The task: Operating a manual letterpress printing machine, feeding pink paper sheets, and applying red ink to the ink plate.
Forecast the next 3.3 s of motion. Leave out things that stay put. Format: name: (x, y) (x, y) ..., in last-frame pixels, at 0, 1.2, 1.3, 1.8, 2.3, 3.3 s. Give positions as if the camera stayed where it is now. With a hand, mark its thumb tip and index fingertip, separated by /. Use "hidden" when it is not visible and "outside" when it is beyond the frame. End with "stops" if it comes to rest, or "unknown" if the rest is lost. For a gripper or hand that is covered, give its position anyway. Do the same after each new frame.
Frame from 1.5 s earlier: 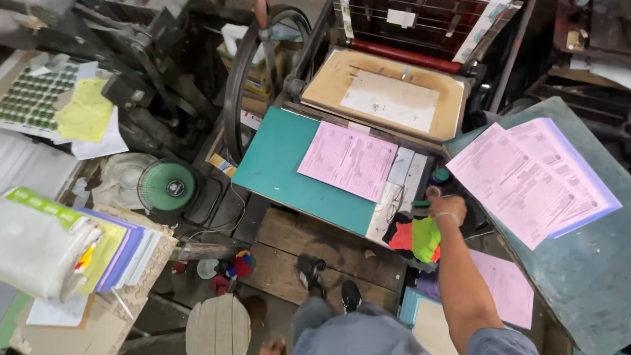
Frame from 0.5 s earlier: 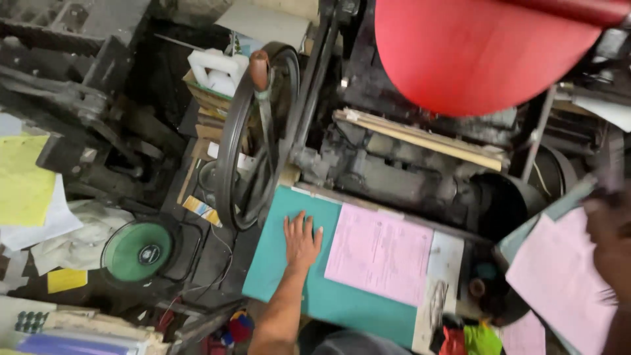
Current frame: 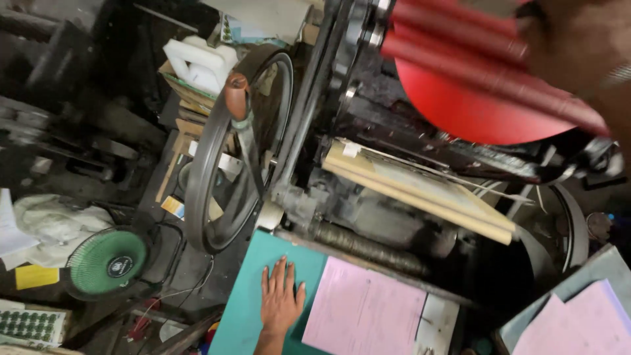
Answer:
green-handled ink knife: hidden (391, 176) (386, 246) outside outside hidden
left hand: (303, 285)/(290, 265) (301, 282)/(288, 263) (305, 274)/(291, 255) (307, 263)/(297, 244) (309, 338)/(303, 319) outside/(333, 344)
right hand: (530, 15)/(542, 17) (400, 184)/(402, 172) (405, 271)/(408, 254) outside outside (466, 334)/(466, 327)

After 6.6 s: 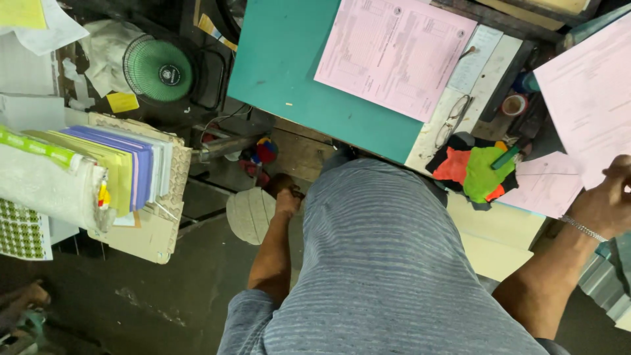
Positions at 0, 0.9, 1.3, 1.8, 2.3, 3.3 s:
left hand: (298, 196)/(297, 188) (281, 176)/(283, 170) (267, 146)/(267, 143) (267, 105)/(259, 95) (329, 117)/(315, 73) (296, 85)/(290, 66)
right hand: (629, 172)/(614, 166) (567, 177)/(569, 175) (592, 196)/(592, 192) (590, 192)/(603, 180) (578, 189)/(577, 183) (515, 161)/(538, 166)

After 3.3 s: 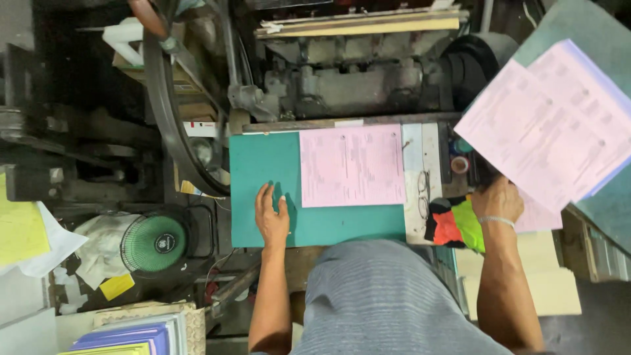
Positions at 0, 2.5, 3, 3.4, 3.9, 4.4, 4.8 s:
green-handled ink knife: hidden hidden hidden hidden (465, 176) (473, 184) (479, 190)
left hand: (281, 198)/(271, 186) (299, 218)/(281, 211) (295, 223)/(287, 218) (297, 195)/(275, 183) (307, 172)/(286, 162) (304, 177)/(283, 167) (350, 209)/(323, 176)

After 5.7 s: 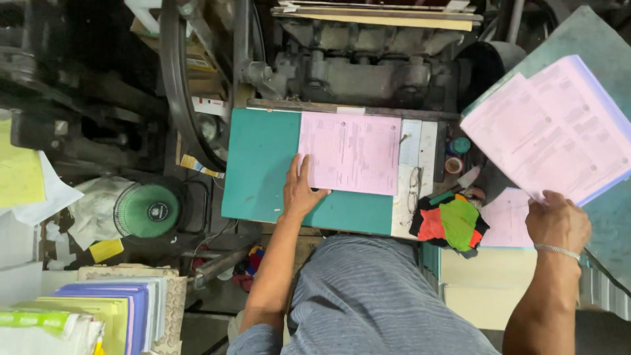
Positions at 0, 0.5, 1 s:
pink printed paper sheet: (525, 141) (516, 163) (514, 166)
left hand: (327, 192)/(304, 155) (313, 203)/(297, 162) (304, 201)/(291, 163)
right hand: (535, 200)/(545, 196) (519, 218)/(526, 218) (512, 223)/(519, 221)

